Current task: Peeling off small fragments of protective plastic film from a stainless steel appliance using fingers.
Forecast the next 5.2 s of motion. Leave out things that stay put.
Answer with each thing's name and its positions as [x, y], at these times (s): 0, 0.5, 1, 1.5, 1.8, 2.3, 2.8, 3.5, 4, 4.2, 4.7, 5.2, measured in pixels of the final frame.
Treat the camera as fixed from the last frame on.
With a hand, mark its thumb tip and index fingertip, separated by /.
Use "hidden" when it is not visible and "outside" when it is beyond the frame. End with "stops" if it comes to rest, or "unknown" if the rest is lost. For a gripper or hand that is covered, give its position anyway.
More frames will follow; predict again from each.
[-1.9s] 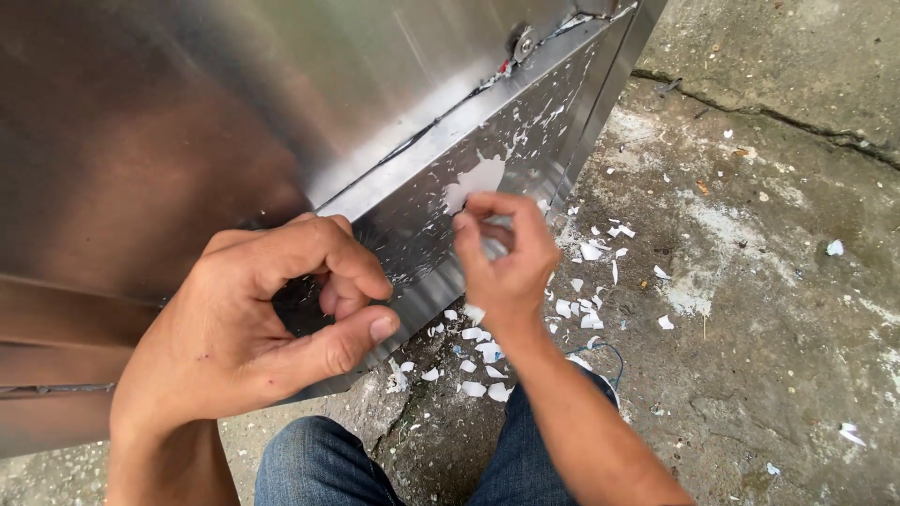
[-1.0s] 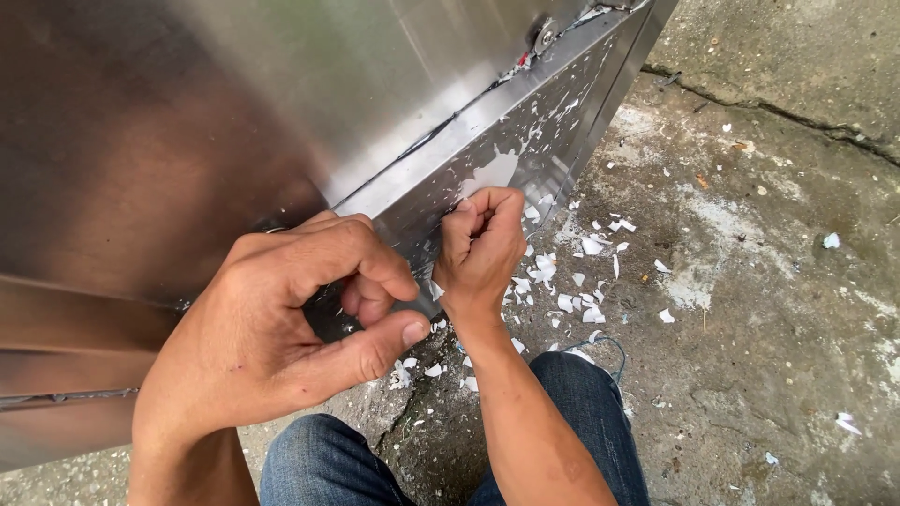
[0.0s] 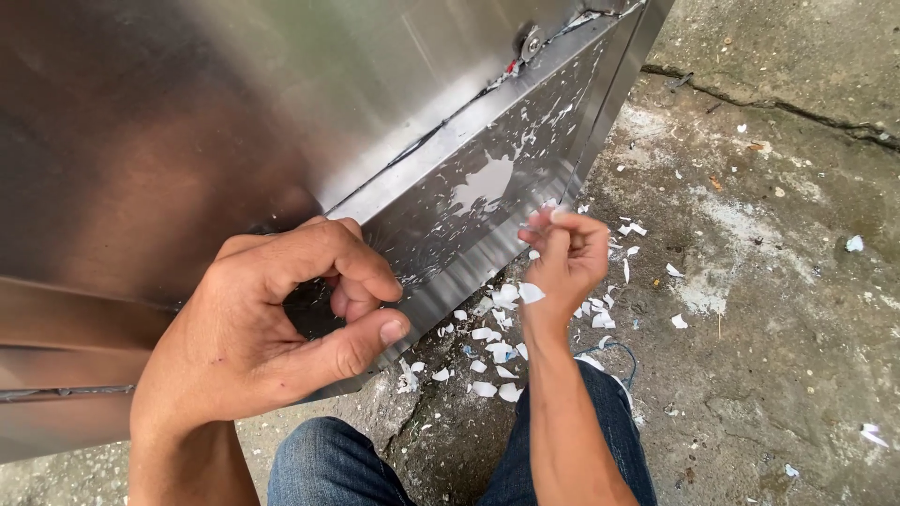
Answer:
left hand: [400, 336]/[385, 308] [397, 331]/[379, 306] [395, 355]/[387, 321] [406, 346]/[393, 317] [402, 347]/[389, 315] [398, 347]/[384, 318] [399, 345]/[385, 315] [395, 355]/[384, 323] [396, 338]/[382, 309] [390, 356]/[381, 324] [394, 338]/[382, 311] [398, 343]/[384, 324]
right hand: [555, 224]/[561, 214] [454, 204]/[471, 209] [465, 201]/[486, 208] [472, 198]/[487, 206] [475, 196]/[490, 204] [471, 194]/[483, 203] [469, 194]/[480, 203] [475, 195]/[488, 202] [465, 196]/[478, 205] [466, 196]/[480, 207] [485, 187]/[495, 202] [465, 201]/[471, 211]

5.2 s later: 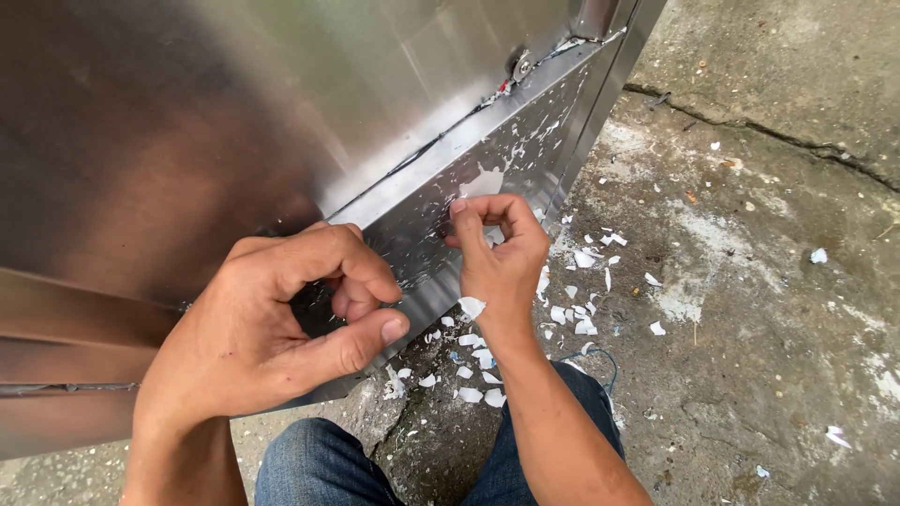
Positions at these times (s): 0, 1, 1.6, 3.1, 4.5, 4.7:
left hand: [397, 335]/[384, 317] [399, 336]/[384, 312] [401, 356]/[389, 330] [398, 356]/[386, 330] [416, 340]/[405, 317] [416, 339]/[402, 319]
right hand: [458, 206]/[463, 215] [471, 215]/[470, 219] [468, 210]/[464, 221] [462, 217]/[474, 223] [476, 212]/[477, 212] [475, 211]/[477, 213]

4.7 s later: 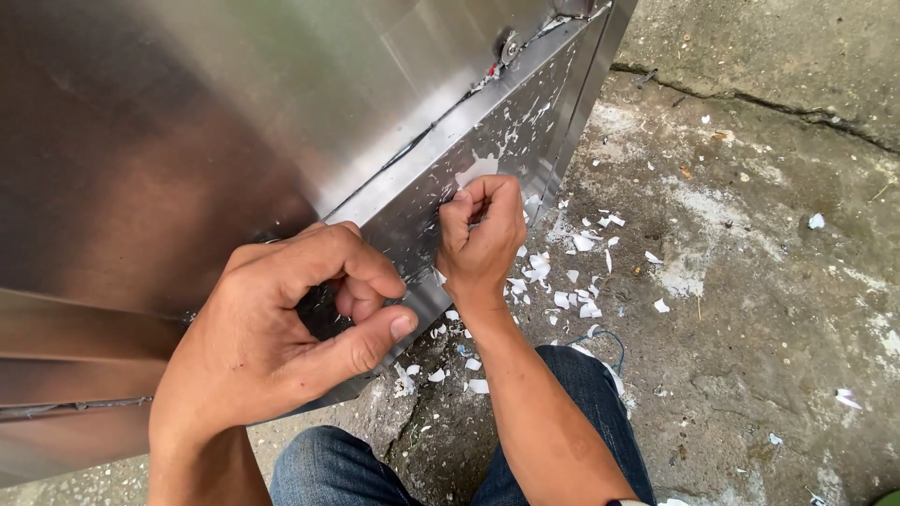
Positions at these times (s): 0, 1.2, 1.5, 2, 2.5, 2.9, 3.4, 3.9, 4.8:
left hand: [406, 327]/[391, 307] [386, 316]/[372, 296] [384, 315]/[373, 292] [393, 338]/[384, 301] [388, 338]/[374, 313] [392, 351]/[379, 321] [387, 338]/[373, 299] [381, 333]/[367, 294] [380, 354]/[369, 315]
right hand: [464, 198]/[466, 200] [539, 208]/[541, 196] [457, 219]/[461, 225] [452, 216]/[462, 223] [447, 220]/[458, 224] [453, 216]/[462, 221] [448, 216]/[461, 220] [442, 215]/[454, 219] [451, 216]/[458, 220]

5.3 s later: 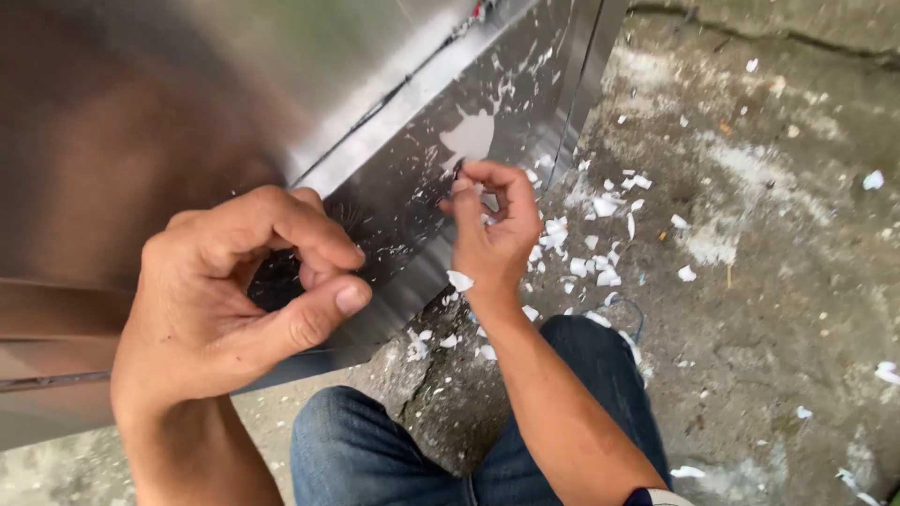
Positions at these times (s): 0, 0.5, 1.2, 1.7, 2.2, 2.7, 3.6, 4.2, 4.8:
left hand: [364, 296]/[344, 272] [398, 297]/[391, 278] [573, 89]/[573, 48] [422, 223]/[416, 216] [417, 214]/[424, 211] [436, 232]/[427, 224] [435, 193]/[430, 176] [511, 330]/[531, 320] [501, 330]/[533, 336]
right hand: [462, 186]/[467, 170] [457, 202]/[460, 199] [451, 206]/[459, 212] [451, 184]/[459, 185] [449, 173]/[462, 180] [451, 171]/[449, 148] [479, 150]/[486, 154] [452, 169]/[457, 165] [455, 144]/[465, 153]

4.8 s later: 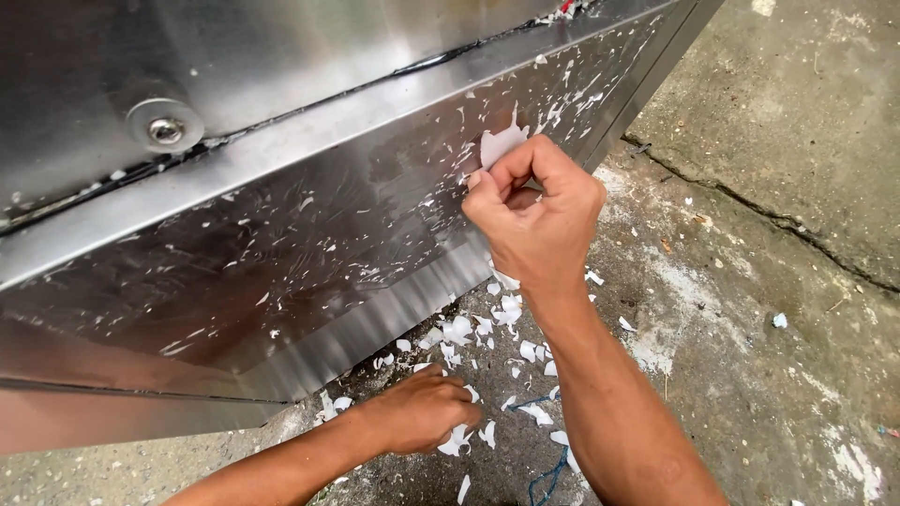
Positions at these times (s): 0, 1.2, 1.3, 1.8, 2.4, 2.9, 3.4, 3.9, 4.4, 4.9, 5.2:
small white film fragment: hidden hidden hidden hidden hidden [478, 177] [493, 171] [575, 156] hidden hidden hidden
left hand: [439, 413]/[474, 425] [437, 441]/[468, 435] [436, 437]/[463, 436] [443, 445]/[465, 441] [442, 459]/[461, 451] [444, 465]/[454, 456] [444, 461]/[452, 456] [442, 461]/[460, 449] [460, 434]/[467, 445] [460, 437]/[465, 445] [473, 422]/[482, 427]
right hand: [481, 182]/[494, 193] [481, 183]/[498, 199] [471, 190]/[487, 200] [482, 187]/[498, 205] [480, 196]/[507, 177] [484, 178]/[489, 183] [507, 175]/[512, 179] [598, 164]/[602, 163] [510, 165]/[517, 174] [480, 140]/[491, 159] [497, 146]/[515, 163]

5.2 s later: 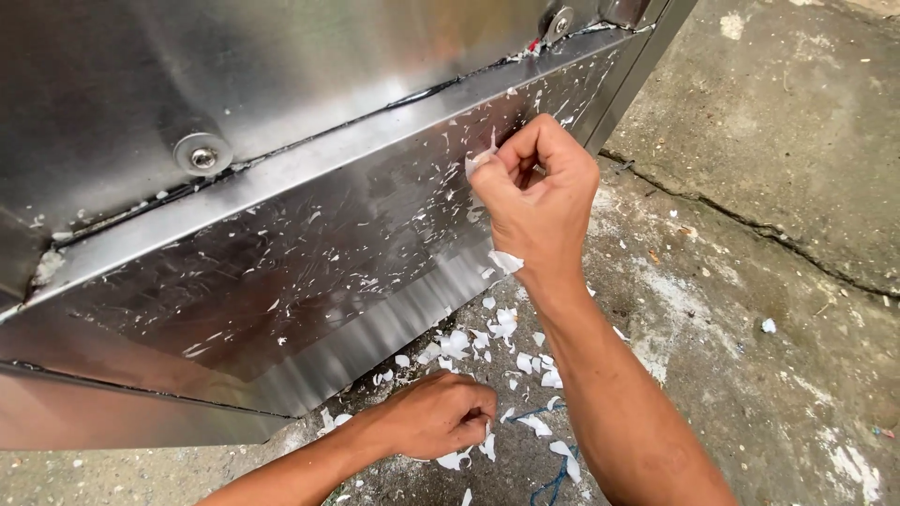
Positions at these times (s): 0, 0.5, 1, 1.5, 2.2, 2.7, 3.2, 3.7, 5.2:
left hand: [473, 426]/[482, 431] [474, 430]/[478, 434] [472, 340]/[467, 332] [366, 250]/[340, 206] [368, 243]/[344, 208] [375, 246]/[345, 221] [383, 242]/[349, 231] [375, 255]/[343, 236] [363, 247]/[330, 249]
right hand: [487, 164]/[503, 179] [472, 164]/[488, 181] [484, 171]/[496, 183] [470, 174]/[494, 165] [503, 173]/[509, 182] [480, 168]/[491, 185] [483, 172]/[500, 188] [486, 175]/[504, 191] [498, 180]/[502, 191]

